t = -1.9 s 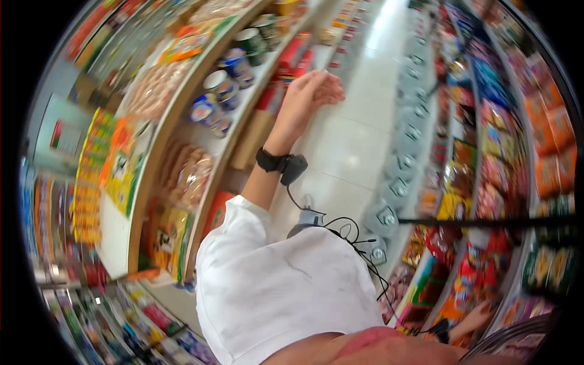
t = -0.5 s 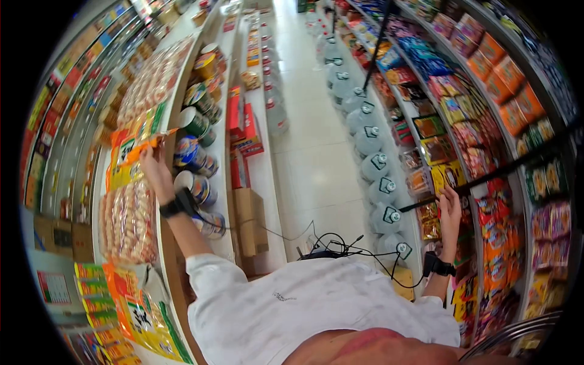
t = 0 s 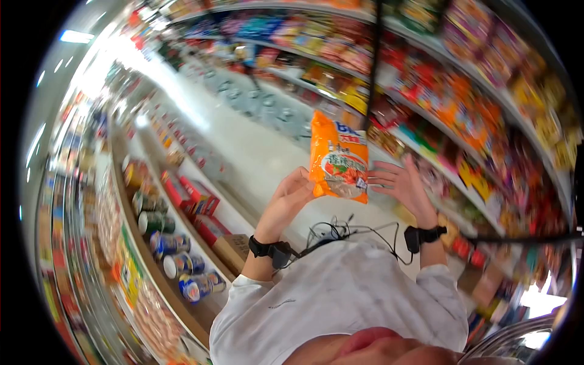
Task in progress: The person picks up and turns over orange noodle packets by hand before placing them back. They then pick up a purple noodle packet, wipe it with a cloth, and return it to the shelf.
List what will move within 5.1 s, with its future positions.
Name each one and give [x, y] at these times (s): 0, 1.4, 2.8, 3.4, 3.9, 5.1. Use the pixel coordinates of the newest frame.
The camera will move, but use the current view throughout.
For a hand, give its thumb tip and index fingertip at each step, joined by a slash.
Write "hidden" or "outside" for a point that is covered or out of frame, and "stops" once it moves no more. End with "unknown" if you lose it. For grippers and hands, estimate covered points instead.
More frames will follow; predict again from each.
orange noodle packet: [339, 160] [434, 161] [468, 113] [451, 105] stops
left hand: [310, 184]/[311, 183] [405, 143]/[416, 147] [464, 93]/[466, 94] [399, 72]/[408, 75] [296, 121]/[302, 120] [357, 168]/[361, 169]
right hand: [404, 159]/[377, 165] [467, 173]/[461, 168] [489, 91]/[485, 86] [490, 91]/[485, 87] [472, 162]/[466, 160] [493, 236]/[491, 233]

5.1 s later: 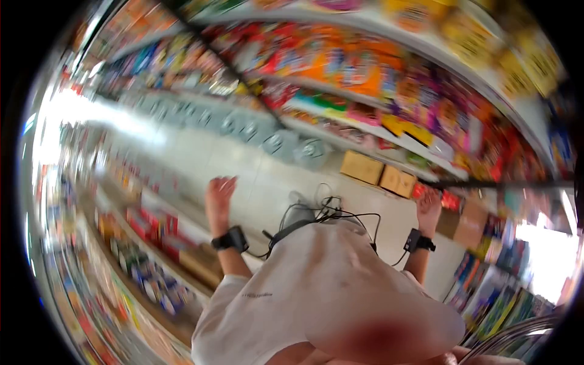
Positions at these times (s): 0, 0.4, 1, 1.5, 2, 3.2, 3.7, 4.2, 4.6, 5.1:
grey cleaning cloth: hidden [155, 318] [177, 357] [155, 310] [240, 272] [378, 248] [377, 239] [467, 181] [470, 170] [477, 195]
purple noodle packet: [452, 119] [452, 119] [452, 119] [452, 119] [452, 119] [452, 119] [452, 119] [452, 119] [452, 119] [470, 151]
left hand: [212, 181]/[218, 179] [183, 299]/[182, 294] [180, 352]/[181, 357] [157, 314]/[157, 311] [214, 267]/[215, 260] [371, 238]/[376, 231] [373, 226]/[375, 221] [436, 140]/[436, 146] [455, 128]/[450, 126] [459, 155]/[460, 154]
right hand: [436, 196]/[433, 192] [332, 133]/[327, 135] [186, 229]/[188, 232] [211, 223]/[212, 223] [258, 271]/[252, 251] [381, 252]/[395, 235] [388, 238]/[387, 223] [470, 186]/[469, 176] [474, 168]/[472, 159] [478, 191]/[486, 181]

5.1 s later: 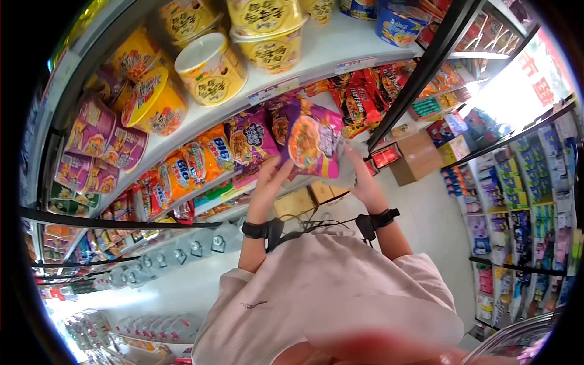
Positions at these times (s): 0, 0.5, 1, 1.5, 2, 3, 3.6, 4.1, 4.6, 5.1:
grey cleaning cloth: [348, 164] [321, 207] [355, 200] [397, 226] [433, 242] [445, 250] [415, 229] [415, 302] [430, 328] outside
purple noodle packet: [311, 139] [288, 206] [320, 223] [370, 223] [408, 236] [404, 231] [386, 217] [420, 267] [408, 318] [418, 334]
left hand: [290, 163]/[294, 158] [263, 185]/[273, 181] [325, 224]/[333, 208] [379, 210]/[385, 205] [417, 222]/[425, 223] [400, 220]/[412, 218] [368, 195]/[388, 195] [396, 230]/[402, 217] [417, 312]/[426, 310] [421, 328]/[425, 334]
right hand: [343, 162]/[346, 145] [308, 204]/[312, 196] [346, 189]/[346, 182] [392, 223]/[403, 208] [431, 239]/[431, 229] [441, 255]/[438, 242] [410, 236]/[417, 223] [415, 282]/[428, 275] [426, 328]/[444, 318] outside/[417, 362]

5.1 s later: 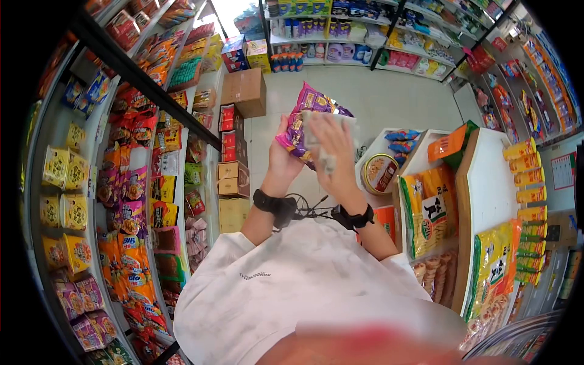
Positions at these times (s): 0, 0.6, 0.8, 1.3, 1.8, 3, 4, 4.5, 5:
grey cleaning cloth: [328, 139] [386, 155] [384, 157] [314, 166] [284, 196] [403, 294] [350, 268] [335, 241] [330, 241]
purple noodle packet: [308, 123] [344, 137] [338, 136] [259, 133] [238, 148] [396, 252] [324, 245] [281, 221] [283, 241]
left hand: [281, 117]/[301, 114] [304, 112]/[329, 118] [314, 120]/[323, 121] [234, 121]/[248, 116] [218, 139]/[230, 127] [366, 231]/[376, 223] [304, 239]/[328, 237] [276, 208]/[283, 198] [274, 244]/[289, 224]
right hand: [315, 149]/[313, 123] [379, 141]/[374, 137] [390, 140]/[384, 134] [340, 152]/[323, 140] [305, 191]/[298, 173] [399, 276]/[413, 260] [363, 253]/[358, 235] [324, 233]/[334, 222] [323, 235]/[329, 224]

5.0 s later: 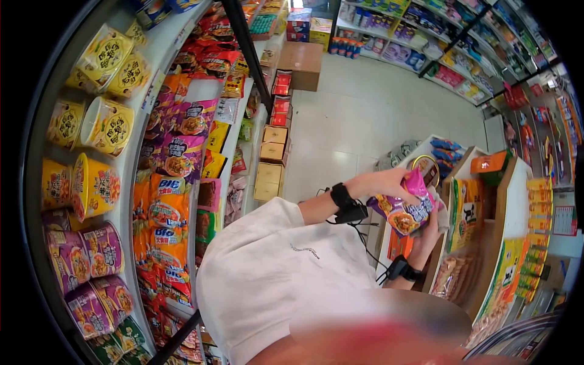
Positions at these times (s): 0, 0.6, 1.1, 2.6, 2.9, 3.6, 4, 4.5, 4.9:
grey cleaning cloth: [439, 212] [444, 229] hidden [499, 303] [503, 288] [496, 229] [455, 125] [319, 70] [233, 106]
purple noodle packet: [406, 205] [433, 217] [478, 271] [502, 297] [507, 285] hidden hidden hidden hidden
left hand: [419, 204]/[418, 190] [432, 226]/[434, 220] [484, 264]/[484, 255] [497, 237]/[493, 234] [465, 193]/[463, 191] [362, 121]/[368, 124] [273, 108]/[277, 105] [230, 133]/[232, 131] [210, 142]/[212, 139]
right hand: [438, 205]/[437, 198] [436, 226]/[451, 215] [475, 290]/[469, 274] [494, 300]/[505, 300] [497, 284]/[507, 281] [507, 239]/[505, 233] [464, 123]/[459, 120] [321, 64]/[314, 64] [230, 99]/[224, 103]

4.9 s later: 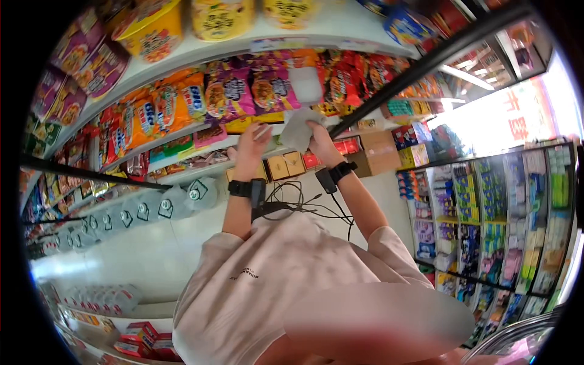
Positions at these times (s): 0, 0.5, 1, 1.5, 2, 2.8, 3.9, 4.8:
grey cleaning cloth: [301, 128] [282, 124] [327, 125] [380, 189] [414, 258] [443, 260] [433, 269] [386, 342]
purple noodle packet: [273, 90] [274, 89] [309, 92] [357, 149] [406, 230] [418, 247] [416, 232] [407, 327]
left hand: [254, 124]/[259, 122] [262, 115]/[268, 120] [284, 109]/[279, 109] [359, 141]/[368, 143] [423, 231]/[422, 224] [432, 240]/[431, 232] [434, 222]/[440, 219] [425, 330]/[429, 321]
right hand: [307, 122]/[301, 116] [290, 100]/[286, 101] [323, 116]/[322, 112] [354, 198]/[366, 172] [415, 253]/[413, 244] [441, 258]/[440, 254] [441, 267]/[440, 262] [400, 337]/[400, 329]

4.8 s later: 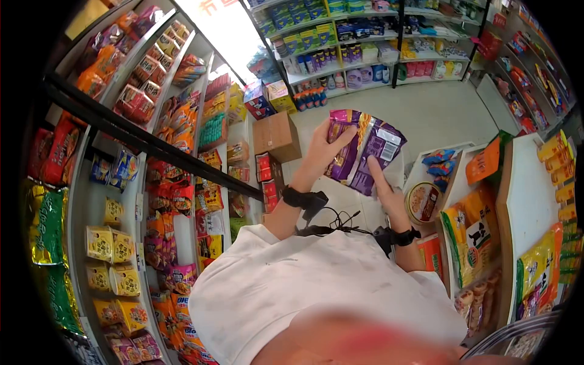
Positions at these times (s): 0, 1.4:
purple noodle packet: [361, 151] [349, 171]
left hand: [353, 128]/[350, 118] [341, 132]/[351, 145]
right hand: [380, 159]/[378, 152] [373, 168]/[383, 164]

